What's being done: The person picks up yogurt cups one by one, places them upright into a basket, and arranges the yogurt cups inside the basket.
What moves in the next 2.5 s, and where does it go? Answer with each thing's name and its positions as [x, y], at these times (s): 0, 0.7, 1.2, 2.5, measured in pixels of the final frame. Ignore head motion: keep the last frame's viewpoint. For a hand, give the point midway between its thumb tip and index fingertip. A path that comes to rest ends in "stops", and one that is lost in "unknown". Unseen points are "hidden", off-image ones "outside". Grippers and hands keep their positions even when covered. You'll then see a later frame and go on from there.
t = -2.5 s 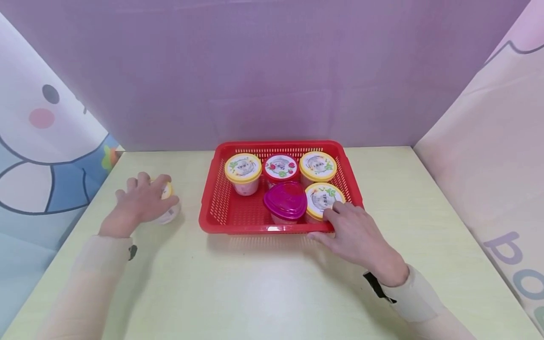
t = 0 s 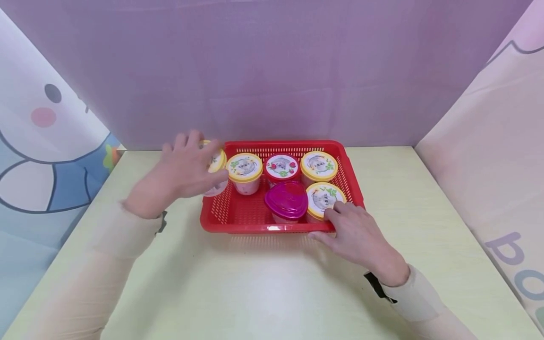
yogurt cup with yellow lid: [212, 168] [230, 176] [241, 195] hidden
left hand: [222, 161] [246, 173] [252, 190] unknown

